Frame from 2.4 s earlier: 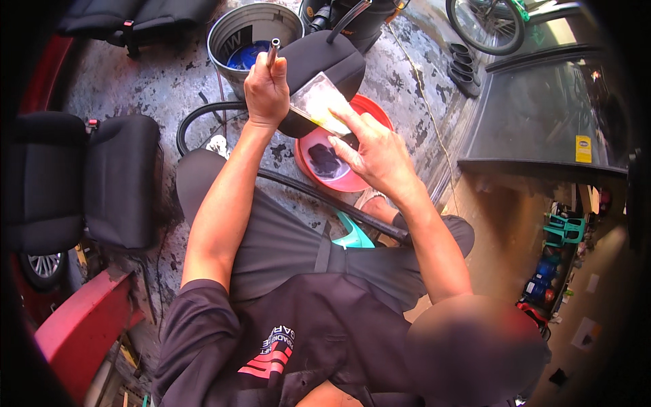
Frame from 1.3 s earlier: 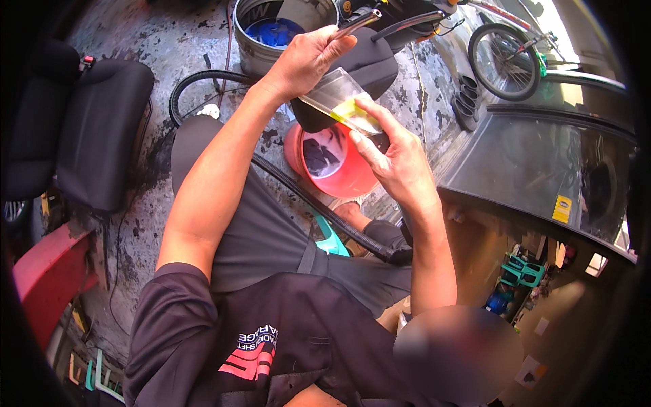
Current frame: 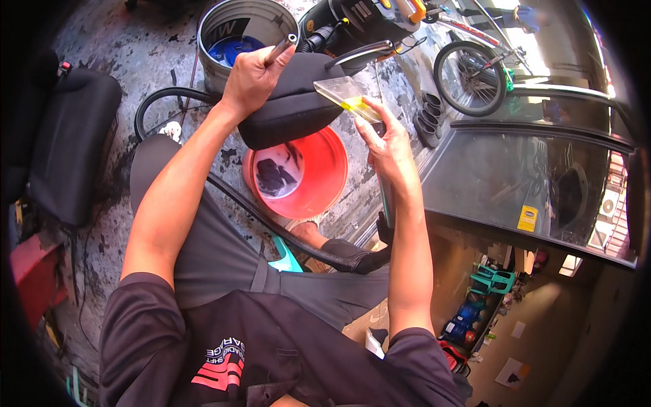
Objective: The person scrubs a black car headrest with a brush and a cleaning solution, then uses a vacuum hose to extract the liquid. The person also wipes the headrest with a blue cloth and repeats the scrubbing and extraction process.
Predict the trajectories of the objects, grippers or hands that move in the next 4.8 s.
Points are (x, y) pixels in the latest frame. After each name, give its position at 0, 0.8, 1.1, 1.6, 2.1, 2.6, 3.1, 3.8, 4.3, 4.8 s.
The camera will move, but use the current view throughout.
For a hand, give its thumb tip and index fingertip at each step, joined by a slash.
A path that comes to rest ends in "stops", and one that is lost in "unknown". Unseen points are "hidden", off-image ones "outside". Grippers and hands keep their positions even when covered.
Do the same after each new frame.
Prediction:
black car headrest: (290, 100) (273, 84) (275, 91) (265, 88) (270, 89) (269, 92) (267, 89) (273, 89) (269, 90) (271, 84)
vacuum hose with clear nozzle: (346, 98) (325, 91) (304, 71) (302, 127) (313, 119) (287, 79) (292, 107) (302, 147) (252, 78) (258, 111)
left hand: (292, 50)/(274, 66) (251, 11)/(242, 37) (250, 14)/(244, 39) (227, 16)/(225, 39) (237, 17)/(233, 41) (230, 20)/(230, 42) (227, 18)/(226, 38) (231, 19)/(232, 42) (231, 19)/(234, 36) (225, 19)/(232, 38)
right hand: (354, 122)/(364, 99) (336, 120)/(347, 95) (310, 89)/(319, 69) (310, 148)/(318, 128) (320, 149)/(329, 125) (294, 99)/(301, 79) (300, 132)/(308, 111) (306, 168)/(315, 148) (264, 100)/(270, 75) (268, 143)/(271, 111)

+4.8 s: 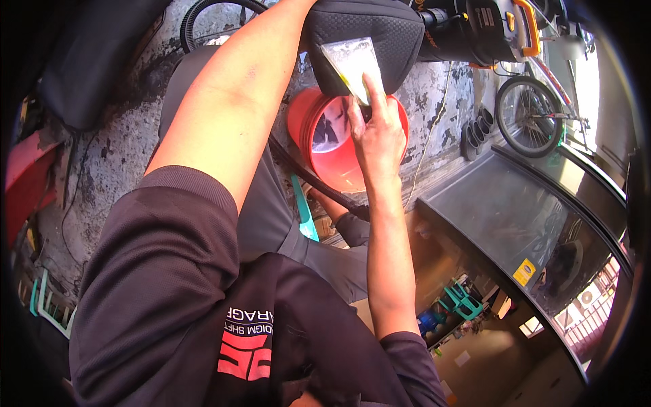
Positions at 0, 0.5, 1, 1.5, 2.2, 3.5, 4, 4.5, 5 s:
black car headrest: (362, 39) (361, 46) (367, 39) (371, 45) (367, 45) (375, 86) (358, 69) (358, 66) (362, 63)
vacuum hose with clear nozzle: (353, 65) (350, 99) (385, 121) (396, 58) (362, 103) (452, 96) (420, 96) (413, 126) (414, 144)
right hand: (348, 104)/(369, 73) (347, 135)/(363, 108) (375, 156)/(392, 139) (398, 103)/(419, 77) (359, 137)/(375, 112) (459, 137)/(477, 117) (429, 135)/(442, 113) (416, 161)/(433, 137) (415, 179)/(432, 157)

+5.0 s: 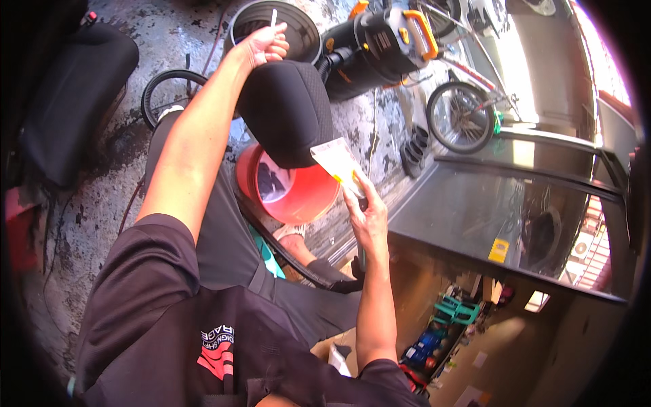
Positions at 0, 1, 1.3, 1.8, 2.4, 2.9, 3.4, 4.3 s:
black car headrest: (286, 112) (288, 116) (288, 121) (289, 114) (289, 110) (270, 107) (262, 109) (262, 99)
vacuum hose with clear nozzle: (338, 164) (352, 133) (297, 76) (323, 148) (358, 190) (349, 153) (320, 107) (314, 135)
left hand: (285, 23)/(274, 36) (291, 26)/(278, 38) (292, 26)/(282, 38) (294, 27)/(281, 37) (286, 16)/(274, 30) (303, 15)/(298, 29) (290, 22)/(287, 32) (252, 43)/(238, 58)
right hand: (346, 192)/(356, 170) (359, 166)/(370, 144) (311, 99)/(322, 75) (332, 178)/(344, 151) (356, 219)/(371, 202) (352, 182)/(363, 165) (325, 133)/(334, 114) (318, 159)/(329, 140)

